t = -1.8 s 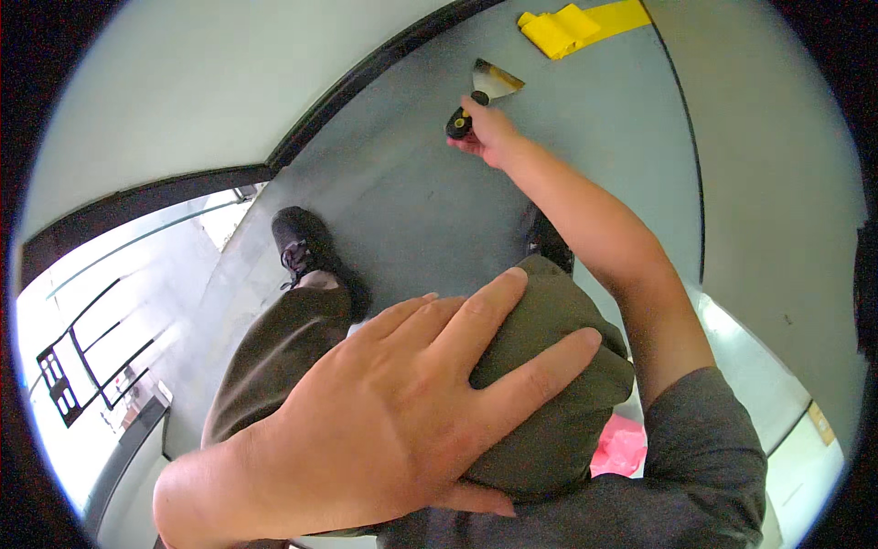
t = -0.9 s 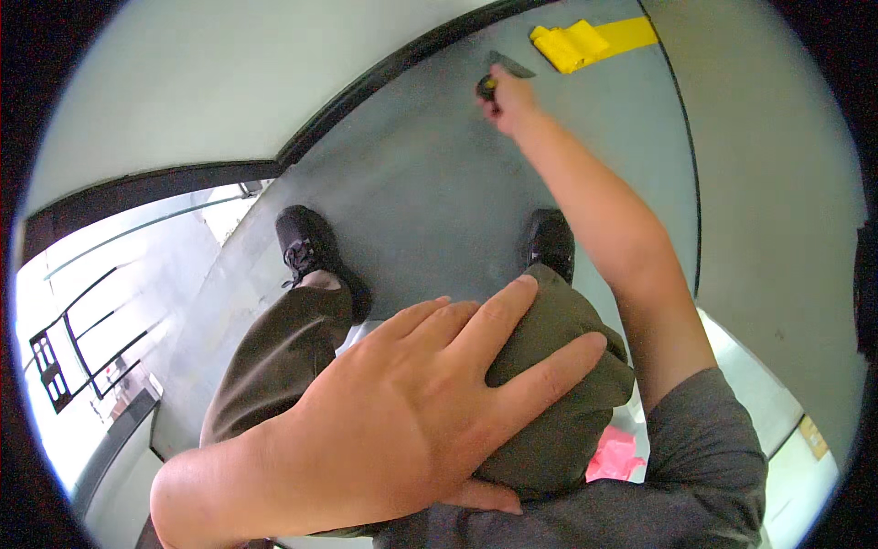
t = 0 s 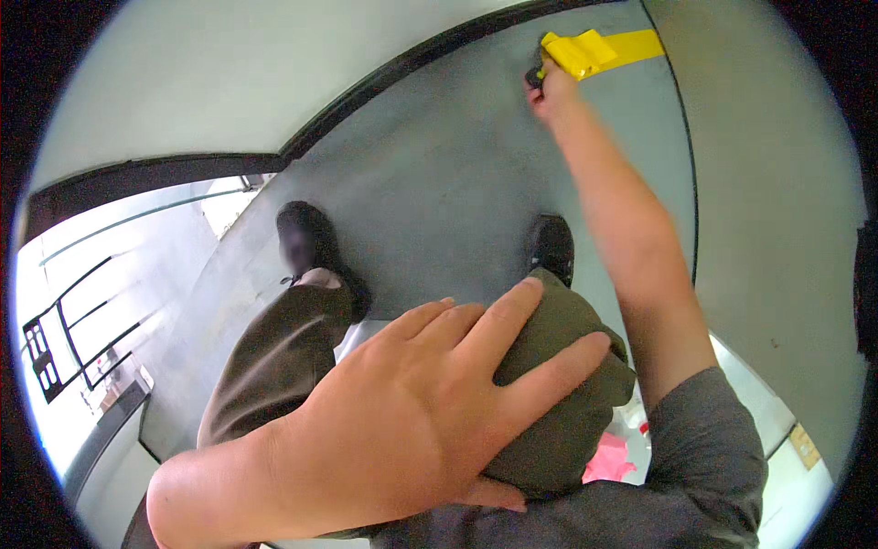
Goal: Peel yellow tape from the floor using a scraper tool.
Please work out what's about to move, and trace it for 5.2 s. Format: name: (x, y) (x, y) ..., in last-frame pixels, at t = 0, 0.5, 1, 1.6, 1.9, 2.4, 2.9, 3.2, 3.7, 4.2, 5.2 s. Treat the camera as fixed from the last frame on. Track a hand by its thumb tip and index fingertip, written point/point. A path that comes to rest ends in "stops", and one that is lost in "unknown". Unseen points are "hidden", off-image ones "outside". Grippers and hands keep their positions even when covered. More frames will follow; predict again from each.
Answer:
metal scraper with black and yellow handle: (542, 67) (549, 93) (554, 104) (529, 115) (564, 102) (562, 76) (546, 94) (522, 128) (609, 124) (674, 305) (803, 420)
white low stool: (359, 334) (359, 334) (359, 334) (359, 334) (359, 334) (359, 334) (359, 334) (359, 334) (359, 334) (359, 334) (502, 437)
right hand: (546, 56)/(538, 65) (548, 77)/(539, 88) (552, 96)/(544, 107) (536, 108)/(528, 117) (564, 94)/(556, 106) (553, 71)/(545, 79) (528, 90)/(523, 103) (517, 124)/(516, 139) (592, 142)/(594, 160) (653, 326)/(654, 324) (786, 407)/(782, 399)

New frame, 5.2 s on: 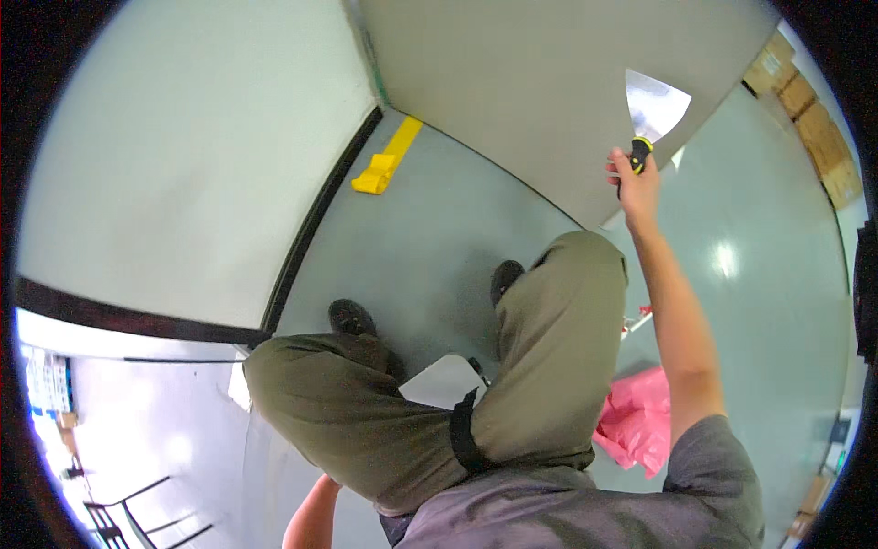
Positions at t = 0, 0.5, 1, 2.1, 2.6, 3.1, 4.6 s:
metal scraper with black and yellow handle: (649, 126) (607, 66) (373, 213) (404, 184) (372, 188) (362, 118) (358, 211)
white low stool: (443, 383) (450, 382) (440, 388) (453, 358) (477, 301) stops
left hand: (267, 456)/(267, 448) (294, 490)/(293, 483) (303, 459)/(303, 456) (309, 437)/(306, 432) (277, 343)/(276, 339) (264, 320)/(263, 314) (358, 217)/(346, 228)
right hand: (618, 147)/(624, 152) (584, 97)/(594, 105) (393, 223)/(400, 214) (439, 196)/(449, 182) (393, 197)/(401, 193) (372, 137)/(381, 150) (456, 194)/(460, 198)

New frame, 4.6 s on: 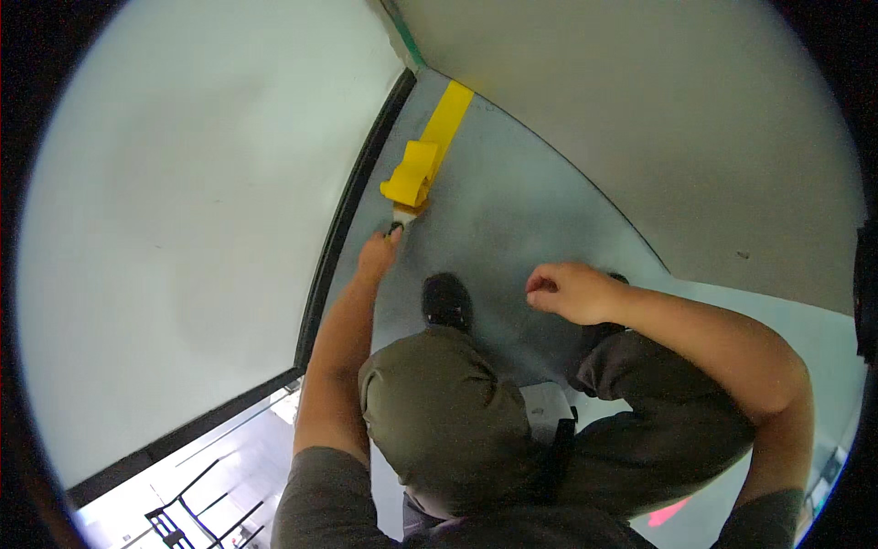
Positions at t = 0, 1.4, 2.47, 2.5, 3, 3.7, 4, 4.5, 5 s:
metal scraper with black and yellow handle: (401, 220) (401, 242) (356, 210) (353, 211) (331, 234) (333, 224) (332, 224) (334, 229) (360, 225)
white box-shaped appliance: hidden hidden (728, 237) (731, 238) (733, 232) (761, 257) (776, 273) (787, 290) (788, 292)
gray door: (658, 130) (658, 130) (658, 130) (658, 130) (658, 130) (658, 130) (658, 130) (658, 130) (699, 3)
left hand: (401, 232)/(387, 239) (397, 251)/(387, 256) (344, 236)/(317, 250) (337, 239)/(310, 253) (318, 263)/(292, 276) (322, 251)/(298, 263) (322, 250)/(300, 262) (330, 251)/(307, 265) (346, 262)/(321, 269)
right hand: (534, 298)/(537, 288) (529, 274)/(530, 275) (810, 200)/(811, 194) (804, 195)/(806, 187) (799, 195)/(805, 191) (817, 297)/(813, 310) (807, 341)/(793, 352) (813, 369)/(803, 377) unknown

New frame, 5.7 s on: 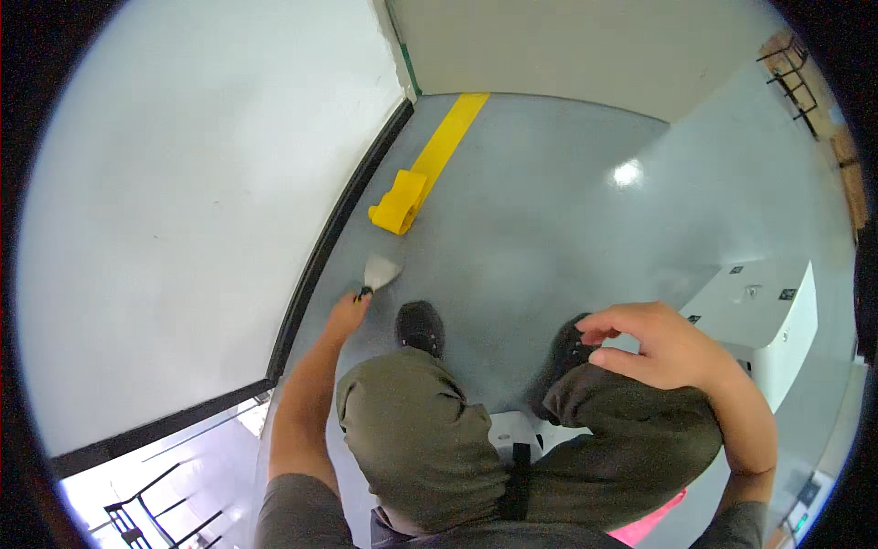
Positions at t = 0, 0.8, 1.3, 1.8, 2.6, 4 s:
metal scraper with black and yellow handle: (375, 280) (374, 248) (379, 252) (372, 252) (363, 269) (365, 256)
left hand: (367, 297)/(354, 298) (373, 260)/(364, 263) (376, 268)/(366, 263) (362, 270)/(352, 263) (362, 281)/(355, 278) (359, 270)/(349, 268)
right hand: (596, 363)/(585, 333) (584, 341)/(574, 316) (576, 342)/(566, 318) (560, 337)/(551, 315) (584, 328)/(571, 303) (574, 332)/(563, 309)

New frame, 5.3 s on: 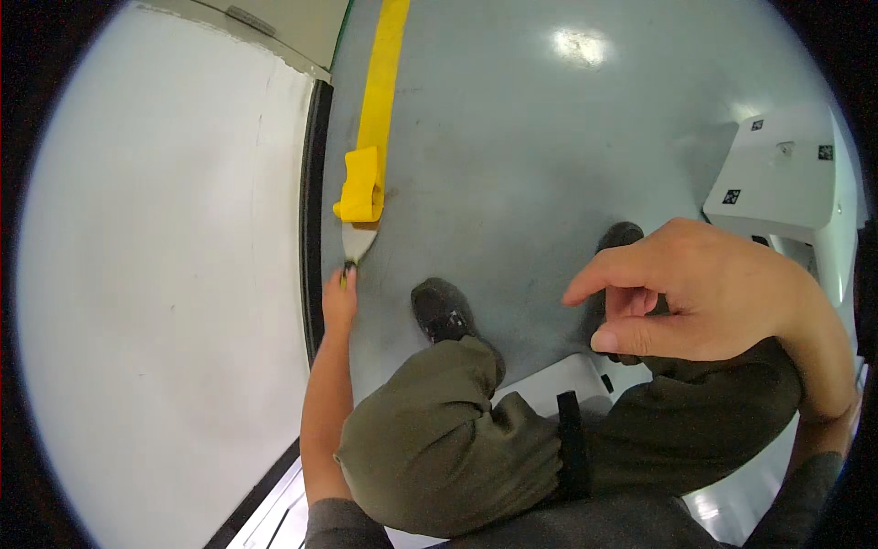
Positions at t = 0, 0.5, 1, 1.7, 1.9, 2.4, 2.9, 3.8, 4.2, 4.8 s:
metal scraper with black and yellow handle: (355, 250) (351, 247) (371, 246) (363, 235) (376, 250) (366, 253) (349, 251) (356, 228) (345, 224) (332, 237)
yellow floor tape: (361, 185) (368, 178) (385, 157) (355, 172) (351, 168) (351, 168) (351, 168) (337, 181) (342, 176) (385, 158)
left hand: (353, 273)/(342, 272) (342, 271)/(333, 269) (371, 266)/(360, 268) (370, 247)/(361, 250) (379, 266)/(369, 268) (371, 267)/(366, 276) (343, 269)/(330, 266) (365, 244)/(355, 258) (349, 235)/(340, 247) (332, 256)/(326, 267)
right hand: (612, 347)/(592, 301) (611, 346)/(592, 300) (633, 327)/(612, 283) (581, 364)/(558, 312) (610, 330)/(591, 284) (607, 334)/(585, 283) (602, 343)/(578, 292) (570, 374)/(543, 319) (588, 351)/(557, 293) (608, 353)/(579, 286)

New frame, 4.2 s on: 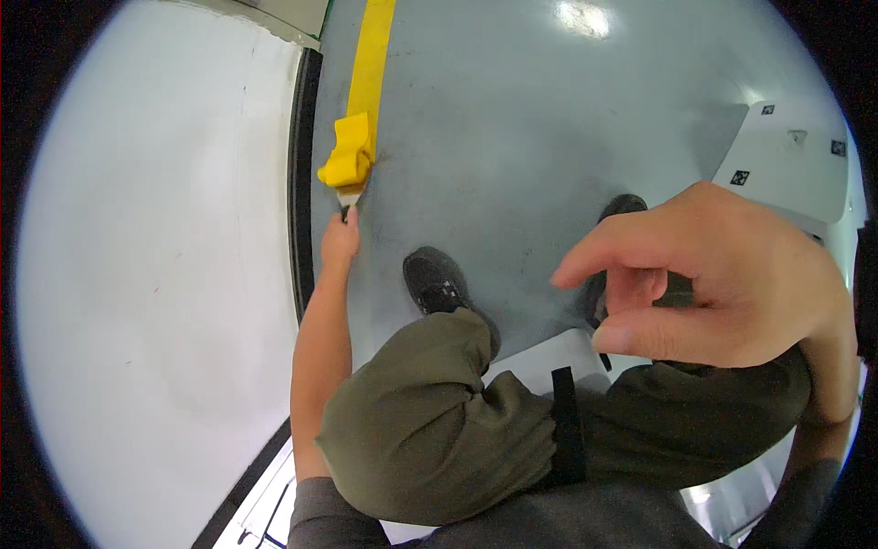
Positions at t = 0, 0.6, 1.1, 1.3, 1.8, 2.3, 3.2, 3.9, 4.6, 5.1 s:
metal scraper with black and yellow handle: (348, 198) (335, 211) (352, 148) (340, 146) (349, 246) (358, 236) (357, 209) (347, 198) (353, 199) (373, 203)
yellow floor tape: (350, 151) (401, 133) (375, 121) (363, 119) (364, 117) (364, 117) (364, 117) (364, 117) (382, 118) (421, 112)
left hand: (353, 208)/(344, 221) (337, 231)/(330, 242) (348, 162)/(337, 180) (338, 159)/(327, 175) (346, 261)/(336, 267) (360, 252)/(349, 260) (354, 227)/(344, 233) (333, 224)/(322, 226) (346, 217)/(335, 220) (374, 213)/(365, 222)
right hand: (617, 345)/(586, 282) (637, 348)/(609, 277) (625, 367)/(592, 293) (632, 363)/(593, 301) (638, 372)/(601, 298) (622, 353)/(586, 287) (625, 346)/(595, 280) (637, 336)/(600, 270) (606, 339)/(573, 258) (627, 298)/(598, 226)

